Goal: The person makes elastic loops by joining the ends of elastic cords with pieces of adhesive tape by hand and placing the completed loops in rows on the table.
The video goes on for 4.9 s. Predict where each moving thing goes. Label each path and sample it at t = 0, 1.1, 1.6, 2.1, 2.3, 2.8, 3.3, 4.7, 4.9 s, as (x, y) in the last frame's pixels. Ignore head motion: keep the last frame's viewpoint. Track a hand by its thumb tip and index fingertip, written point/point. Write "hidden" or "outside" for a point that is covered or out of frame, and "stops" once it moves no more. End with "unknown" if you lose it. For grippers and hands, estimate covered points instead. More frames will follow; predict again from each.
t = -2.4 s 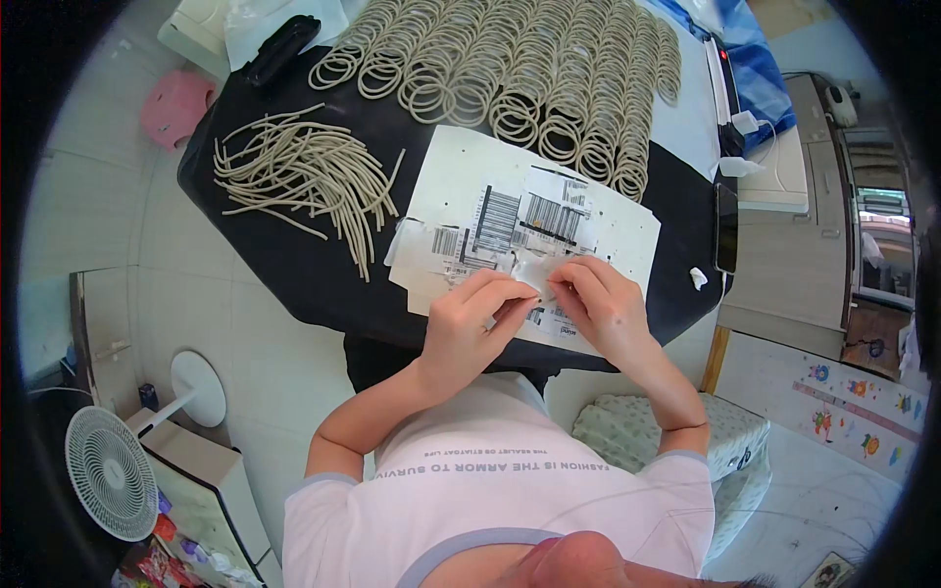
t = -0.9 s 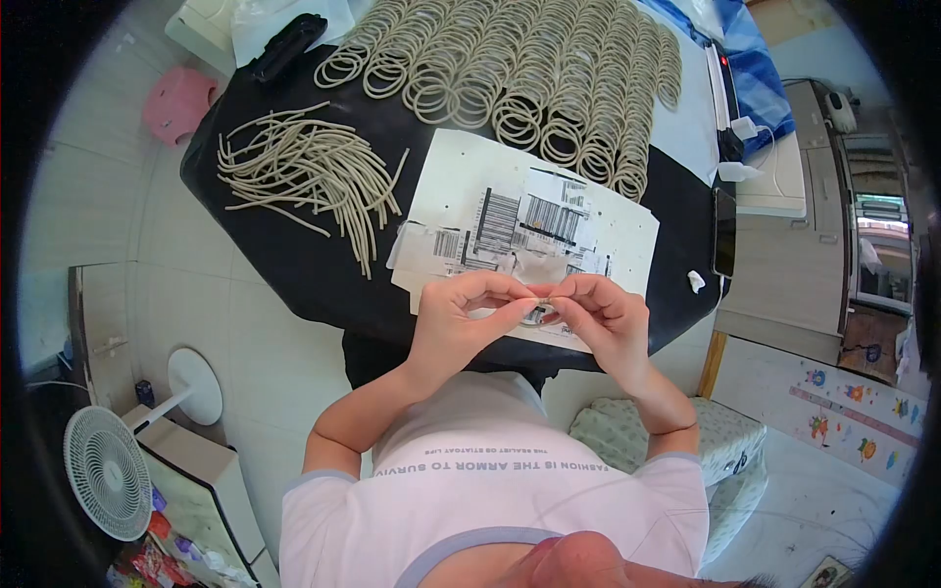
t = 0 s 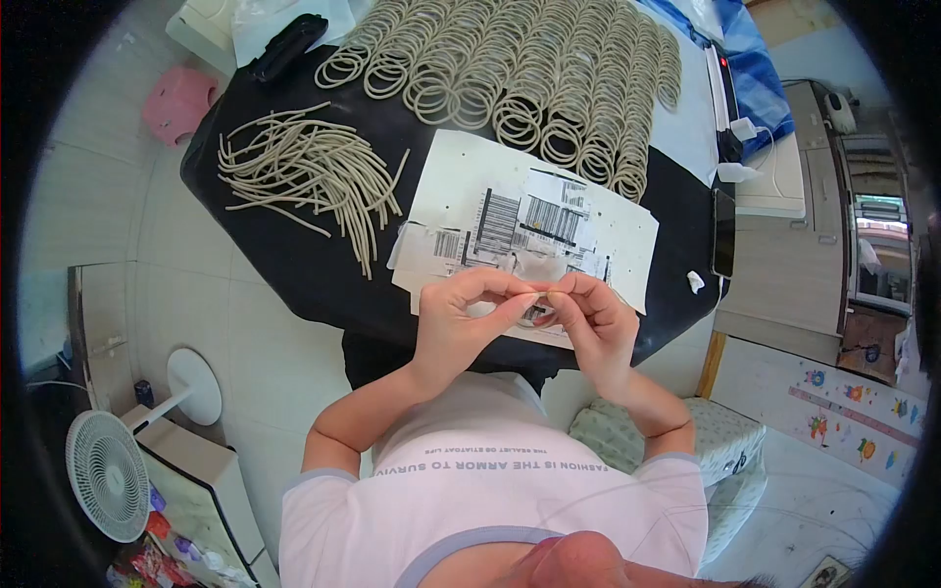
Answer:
beige elastic cord: (540, 307) (634, 191) (666, 103) stops
beige elastic cord: (394, 179) (394, 179) (394, 179) (398, 187) (396, 186) (491, 283) (554, 310) (542, 302) (544, 304)
left hand: (523, 301)/(526, 290) (455, 200)/(445, 167) (404, 183)/(393, 169) (404, 188)/(394, 183) (396, 185)/(386, 183) (497, 302)/(492, 270) (527, 309)/(526, 295) stops
right hand: (556, 300)/(547, 285) (654, 186)/(645, 184) (683, 102)/(682, 105) (629, 153)/(626, 149) (564, 240)/(568, 231) (537, 321)/(525, 280) (591, 294)/(581, 282) (561, 293)/(564, 283) (563, 295)/(566, 285)

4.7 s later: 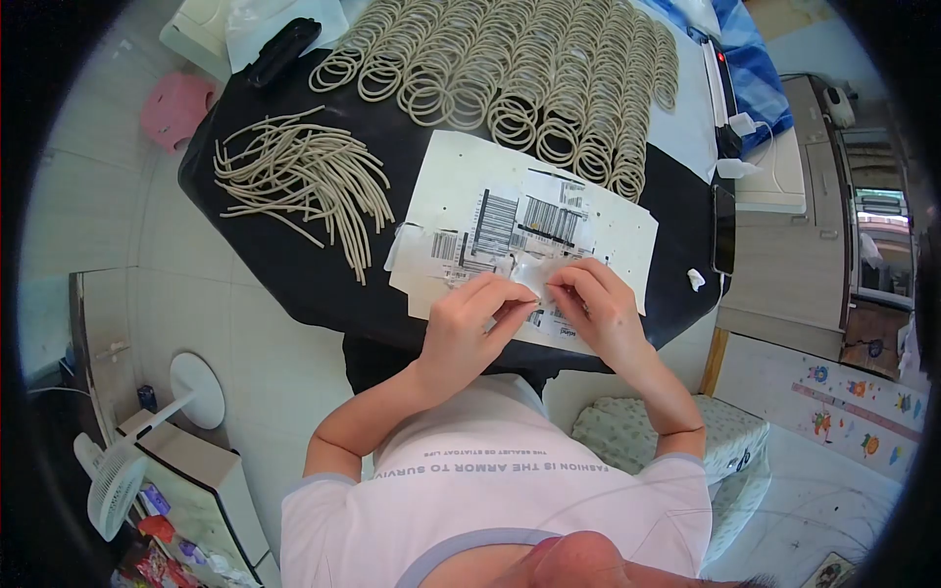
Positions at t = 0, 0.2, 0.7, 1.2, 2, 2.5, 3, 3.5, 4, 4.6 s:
beige elastic cord: (541, 303) (542, 305) (542, 315) (541, 318) (540, 313) (537, 308) (543, 306) (530, 333) (683, 121) (669, 104)
left hand: (524, 309)/(526, 299) (525, 311)/(526, 298) (524, 311)/(526, 302) (523, 311)/(526, 302) (521, 311)/(522, 299) (518, 304)/(522, 294) (519, 308)/(522, 293) (522, 306)/(523, 292) (297, 239)/(296, 207) (300, 223)/(295, 219)
right hand: (559, 293)/(562, 284) (561, 295)/(563, 285) (561, 303)/(548, 294) (560, 305)/(548, 299) (557, 302)/(544, 288) (552, 300)/(543, 288) (562, 303)/(562, 285) (532, 308)/(525, 298) (697, 121)/(695, 120) (683, 106)/(681, 106)

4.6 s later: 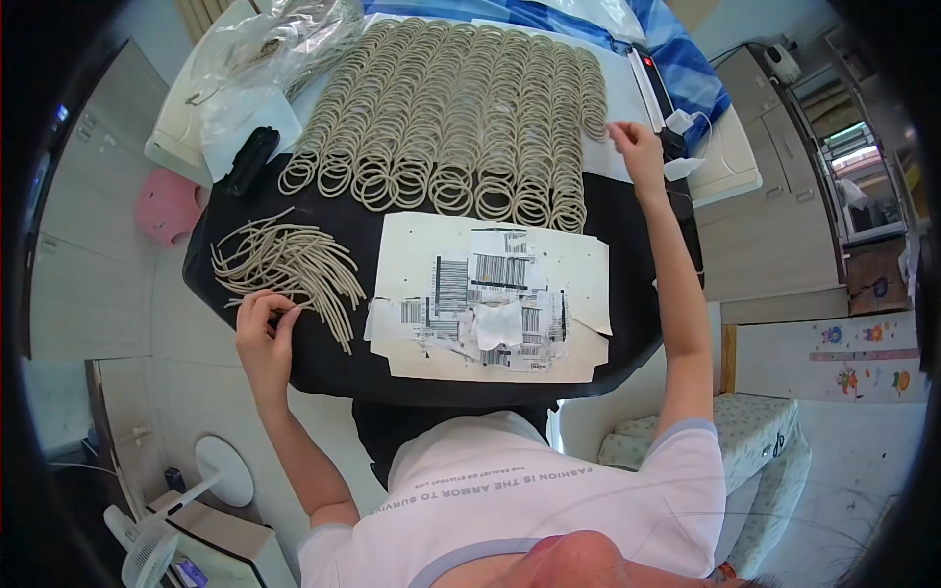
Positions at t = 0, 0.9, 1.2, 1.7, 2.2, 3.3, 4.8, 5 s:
beige elastic cord: (287, 306) (486, 366) (491, 356) (508, 405) (513, 351) (502, 342) (494, 354) (493, 355)
left hand: (290, 309)/(285, 307) (459, 382)/(454, 373) (439, 377)/(435, 386) (438, 382)/(450, 395) (484, 357)/(486, 341) stops
right hand: (609, 126)/(609, 126) (510, 365)/(490, 345) (537, 342)/(519, 332) (567, 374)/(549, 367) (529, 334)/(532, 325) (518, 331)/(518, 322) (509, 346)/(504, 343) (509, 346)/(503, 343)

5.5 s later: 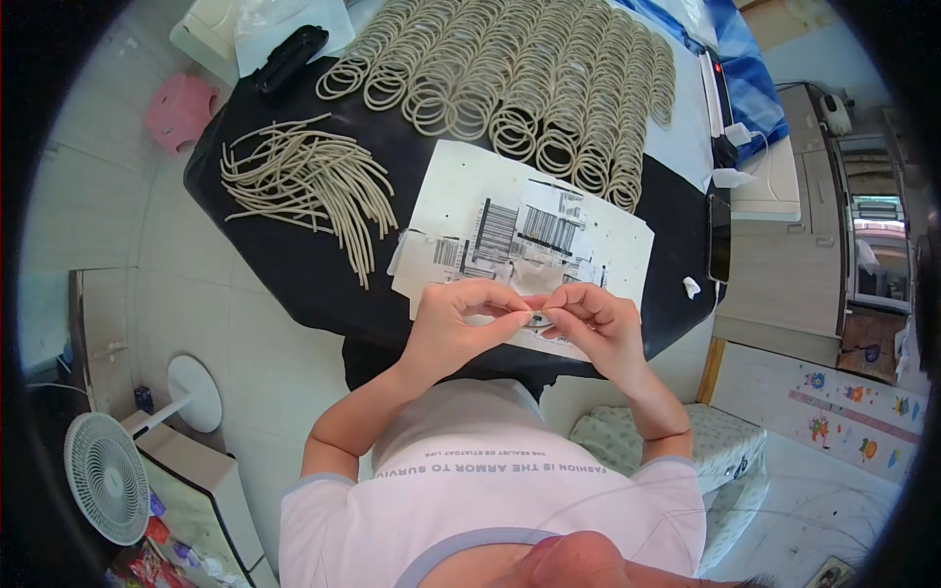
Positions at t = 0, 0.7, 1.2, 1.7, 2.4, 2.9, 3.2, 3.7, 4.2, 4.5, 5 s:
beige elastic cord: (537, 320) (537, 321) (548, 331) (530, 356) (671, 132) (664, 118) stops
beige elastic cord: (271, 218) (271, 218) (271, 218) (271, 218) (276, 214) (278, 213) (298, 225) (400, 293) (447, 313) (460, 323) (485, 344)
left hand: (520, 319)/(524, 308) (521, 321)/(525, 311) (516, 332)/(519, 323) (521, 342)/(521, 333) (306, 220)/(304, 199) (304, 214)/(298, 209) (286, 234)/(275, 231) (408, 300)/(395, 285) (446, 323)/(442, 306) (460, 333)/(457, 316) (481, 343)/(484, 327)
right hand: (554, 314)/(545, 307) (547, 316)/(538, 303) (562, 308)/(556, 289) (529, 331)/(525, 320) (689, 137)/(684, 136) (684, 116)/(686, 119) (651, 173)/(644, 170) (758, 587)/outside outside outside/(793, 575) (737, 459)/(736, 456)

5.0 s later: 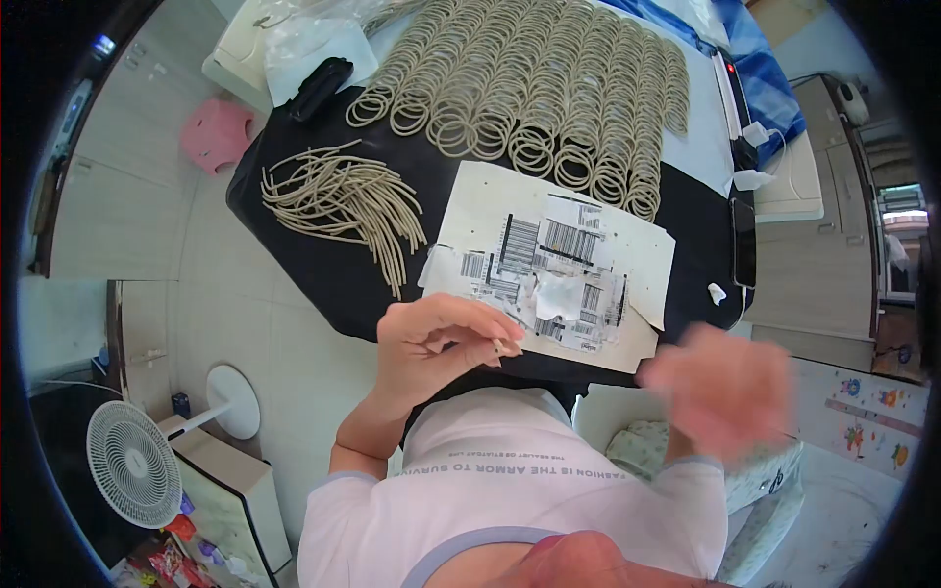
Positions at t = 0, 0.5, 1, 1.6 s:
beige elastic cord: (503, 347) (562, 313) stops
left hand: (496, 344)/(497, 329) (518, 320)/(514, 312) (538, 318)/(538, 307) (541, 330)/(543, 316)
right hand: (736, 454)/(729, 448) (589, 318)/(589, 304) (588, 312)/(585, 299) (579, 307)/(583, 298)

